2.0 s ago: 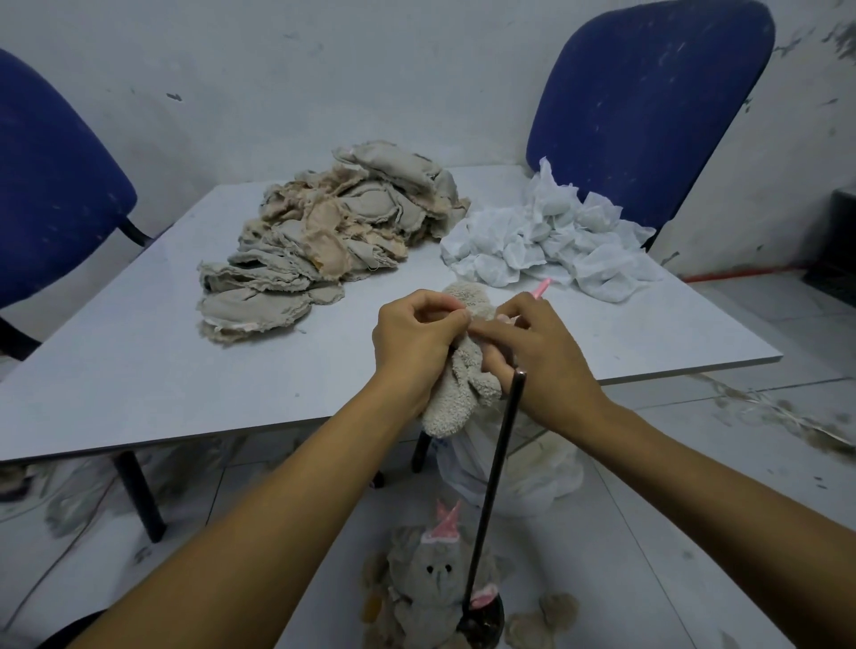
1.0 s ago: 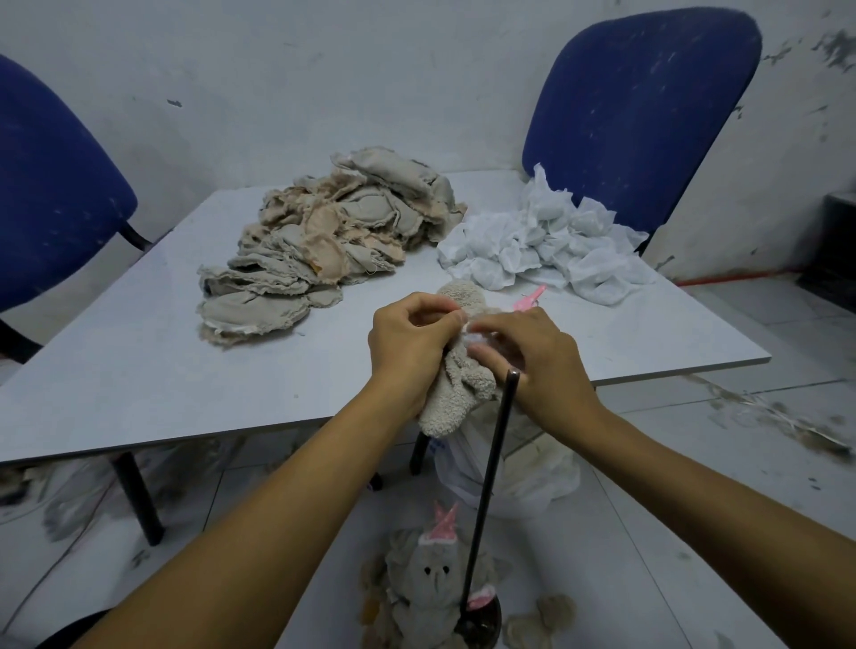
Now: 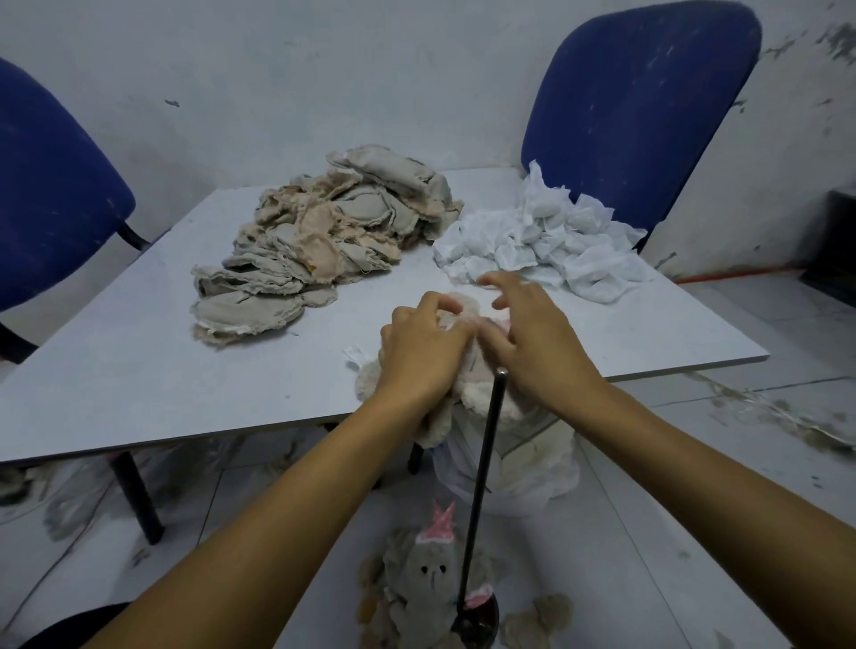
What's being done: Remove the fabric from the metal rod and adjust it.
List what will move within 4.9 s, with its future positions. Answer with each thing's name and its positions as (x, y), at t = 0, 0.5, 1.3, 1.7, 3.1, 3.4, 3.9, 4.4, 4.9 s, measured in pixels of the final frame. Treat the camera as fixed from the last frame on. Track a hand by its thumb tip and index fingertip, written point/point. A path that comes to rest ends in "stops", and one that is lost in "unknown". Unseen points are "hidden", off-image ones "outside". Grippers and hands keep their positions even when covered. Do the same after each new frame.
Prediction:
grey plush elephant skin with pink hat: (468, 368) (460, 364) (453, 365) (444, 382) (452, 386) (453, 394) (467, 392) (463, 416) (456, 428)
left hand: (481, 316)/(478, 302) (451, 322)/(458, 296) (433, 323)/(451, 281) (440, 337)/(452, 279) (465, 367)/(434, 348) (466, 344)/(422, 350) (451, 386)/(435, 362) (441, 383)/(423, 369) (434, 394)/(423, 388)
right hand: (480, 315)/(474, 276) (467, 323)/(454, 291) (465, 331)/(447, 300) (455, 343)/(437, 308) (482, 350)/(477, 213) (498, 371)/(474, 264) (496, 365)/(470, 298) (494, 393)/(452, 328) (479, 391)/(453, 327)

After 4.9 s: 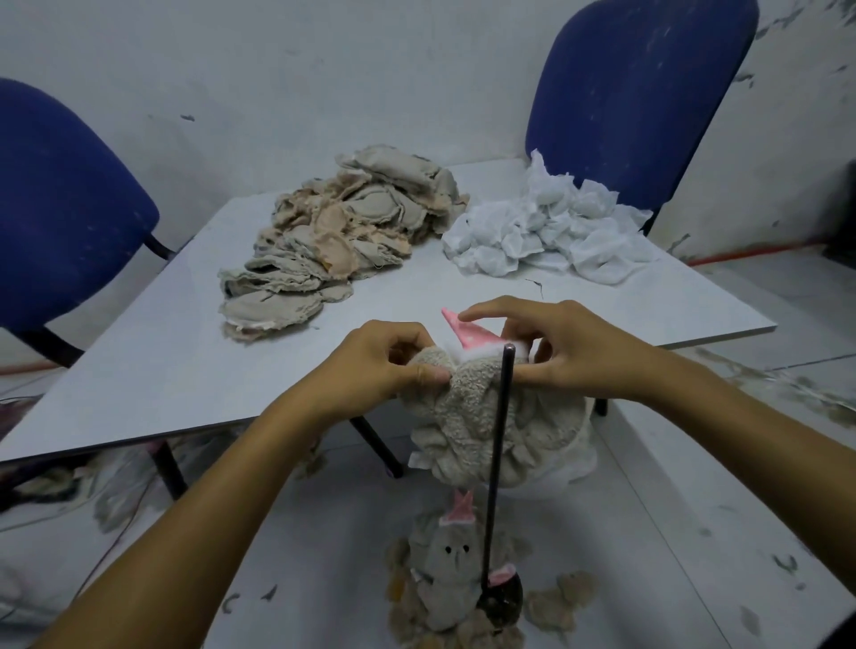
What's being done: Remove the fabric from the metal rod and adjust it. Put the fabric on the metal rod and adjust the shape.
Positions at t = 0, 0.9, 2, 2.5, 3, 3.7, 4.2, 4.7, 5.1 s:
grey plush elephant skin with pink hat: (471, 405) (548, 533) stops
grey plush elephant skin with pink hat: (272, 308) (475, 283) (487, 269) (487, 269) (487, 269) (487, 269) (476, 284) (522, 203) (444, 280)
small tan fabric piece with orange patch: hidden hidden (458, 326) (454, 325) (446, 313) (461, 316) hidden hidden hidden
small tan fabric piece: hidden (361, 331) hidden hidden hidden hidden hidden (385, 319) (410, 318)
left hand: (449, 375)/(438, 369) (447, 351)/(464, 314) (462, 303)/(470, 293) (440, 319)/(432, 328) (434, 317)/(431, 315) (451, 323)/(454, 304) (439, 320)/(454, 337) (372, 309)/(390, 298) (413, 319)/(415, 323)
right hand: (490, 370)/(463, 311) (466, 346)/(456, 293) (463, 318)/(460, 318) (459, 318)/(458, 334) (444, 331)/(440, 307) (457, 320)/(477, 312) (473, 328)/(471, 300) (558, 208)/(535, 204) (520, 280)/(507, 216)

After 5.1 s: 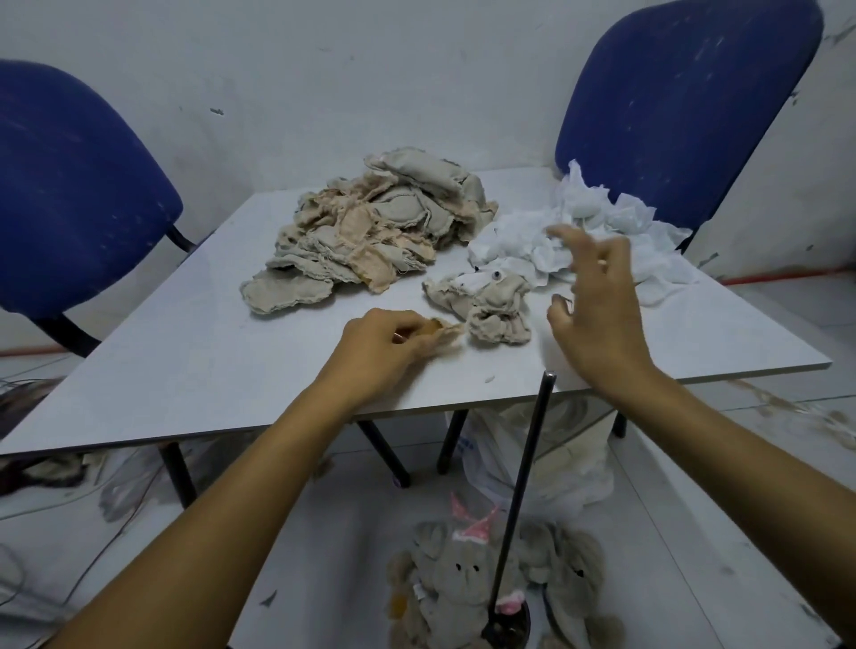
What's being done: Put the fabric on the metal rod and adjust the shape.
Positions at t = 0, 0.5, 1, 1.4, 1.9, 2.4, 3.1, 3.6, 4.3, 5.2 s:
grey plush elephant skin with pink hat: (481, 304) (481, 304) (481, 304) (481, 304) (470, 297) (471, 351) (469, 387) (480, 388) (508, 374) (548, 387)
small tan fabric piece: (436, 331) (478, 351) (487, 337) (505, 332) hidden hidden hidden hidden hidden hidden
left hand: (439, 332)/(439, 336) (474, 356)/(469, 349) (476, 315)/(465, 338) (491, 320)/(475, 326) (469, 340)/(489, 346) (477, 320)/(470, 325) (451, 318)/(452, 279) (479, 354)/(487, 360) (489, 349)/(479, 363) (542, 386)/(509, 394)
right hand: (554, 297)/(546, 229) (493, 357)/(482, 338) (492, 351)/(488, 355) (511, 338)/(536, 337) (503, 338)/(491, 301) (511, 361)/(506, 352) (481, 354)/(489, 350) (487, 391)/(496, 369) (511, 384)/(520, 384) (559, 406)/(561, 380)

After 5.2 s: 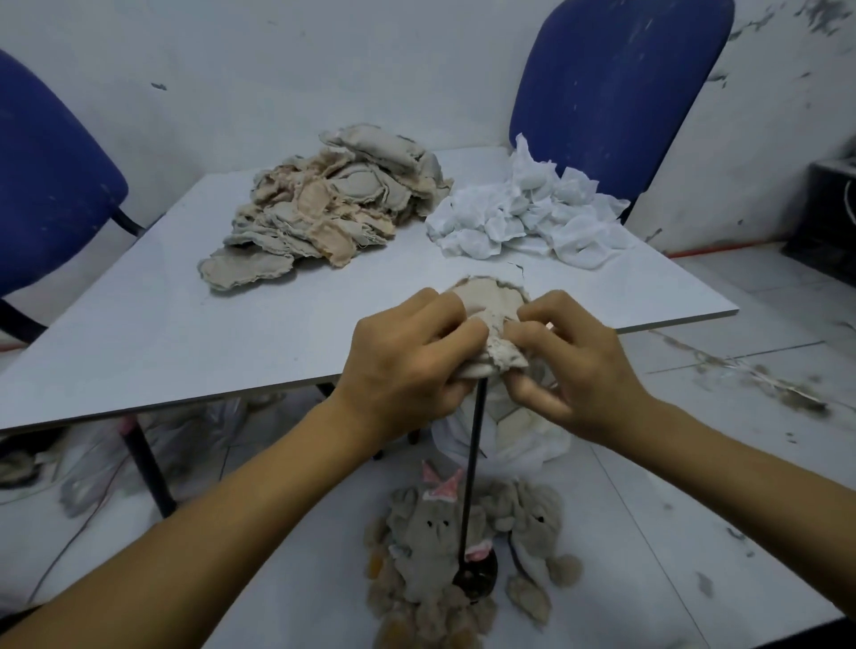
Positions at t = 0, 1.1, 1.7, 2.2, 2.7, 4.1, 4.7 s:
grey plush elephant skin with pink hat: (488, 325) (497, 259) (486, 285) (495, 352) (495, 362) (458, 284) (447, 287)
left hand: (488, 332)/(459, 341) (490, 295)/(467, 286) (481, 310)/(464, 317) (470, 385)/(481, 369) (449, 411)/(454, 390) (453, 280)/(451, 277) (452, 283)/(445, 284)
right hand: (505, 351)/(507, 329) (492, 265)/(517, 272) (486, 286)/(502, 296) (500, 386)/(495, 375) (518, 431)/(486, 383) (473, 288)/(480, 296) (466, 301)/(464, 287)

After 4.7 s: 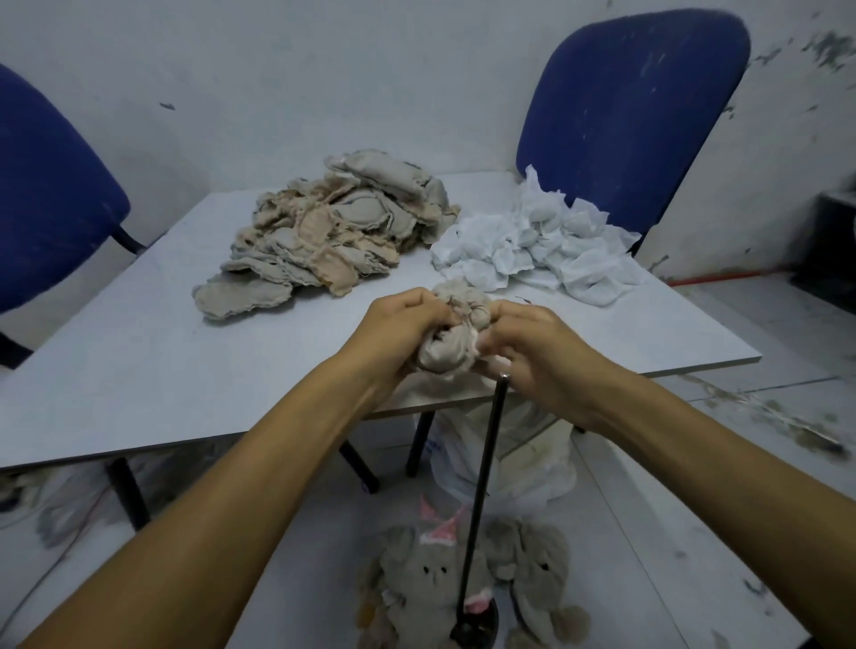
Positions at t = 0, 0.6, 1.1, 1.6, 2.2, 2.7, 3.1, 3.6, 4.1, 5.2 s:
grey plush elephant skin with pink hat: (452, 331) (463, 311) (447, 329) (445, 333) (451, 325) (442, 334) (451, 324) (438, 327) (435, 341) (449, 315)
left hand: (457, 323)/(450, 327) (469, 339)/(461, 348) (443, 326)/(437, 348) (444, 351)/(448, 363) (468, 356)/(444, 352) (450, 355)/(442, 361) (462, 359)/(454, 353) (426, 339)/(430, 334) (419, 362)/(436, 362) (420, 316)/(404, 329)
right hand: (472, 346)/(470, 330) (476, 333)/(484, 346) (439, 350)/(457, 355) (451, 334)/(463, 349) (456, 330)/(464, 352) (448, 335)/(457, 355) (475, 339)/(483, 347) (471, 296)/(480, 289) (450, 335)/(445, 319) (452, 353)/(464, 292)

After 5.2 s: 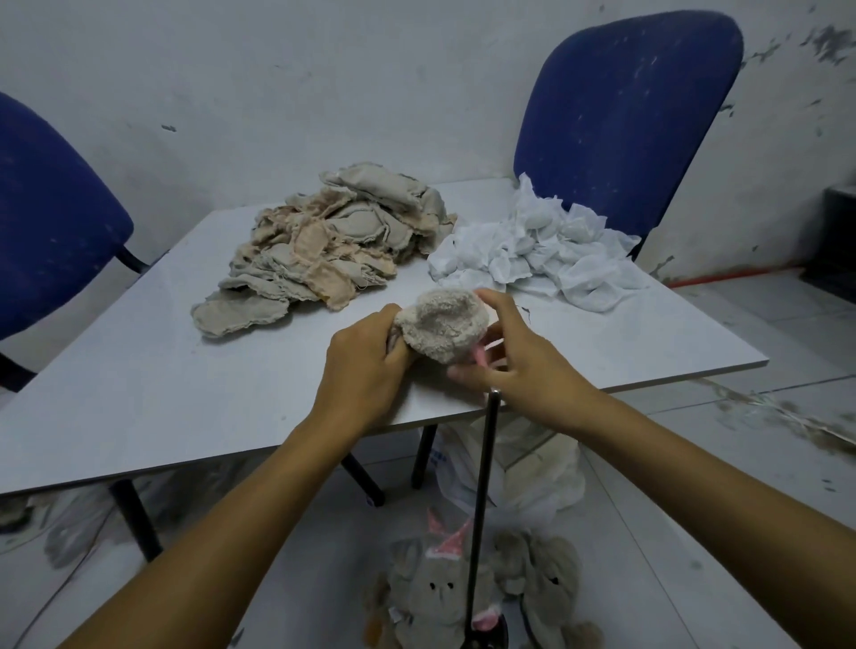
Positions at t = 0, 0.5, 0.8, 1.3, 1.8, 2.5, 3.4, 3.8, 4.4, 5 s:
grey plush elephant skin with pink hat: (443, 328) (475, 355) (467, 360) (458, 342) (480, 381) (489, 426) (489, 455) stops
left hand: (414, 329)/(398, 343) (426, 363)/(443, 374) (449, 358)/(456, 306) (442, 297)/(441, 276) (471, 343)/(462, 309) (473, 444)/(451, 393) (460, 478)/(442, 478) (468, 483)/(451, 496) (472, 488)/(464, 460) (456, 482)/(459, 460)
right hand: (447, 367)/(457, 304) (502, 322)/(469, 301) (489, 327)/(474, 320) (459, 312)/(484, 308) (488, 346)/(483, 308) (496, 482)/(502, 444) (477, 470)/(506, 431) (478, 484)/(502, 482) (460, 479)/(490, 465) (473, 475)/(497, 449)

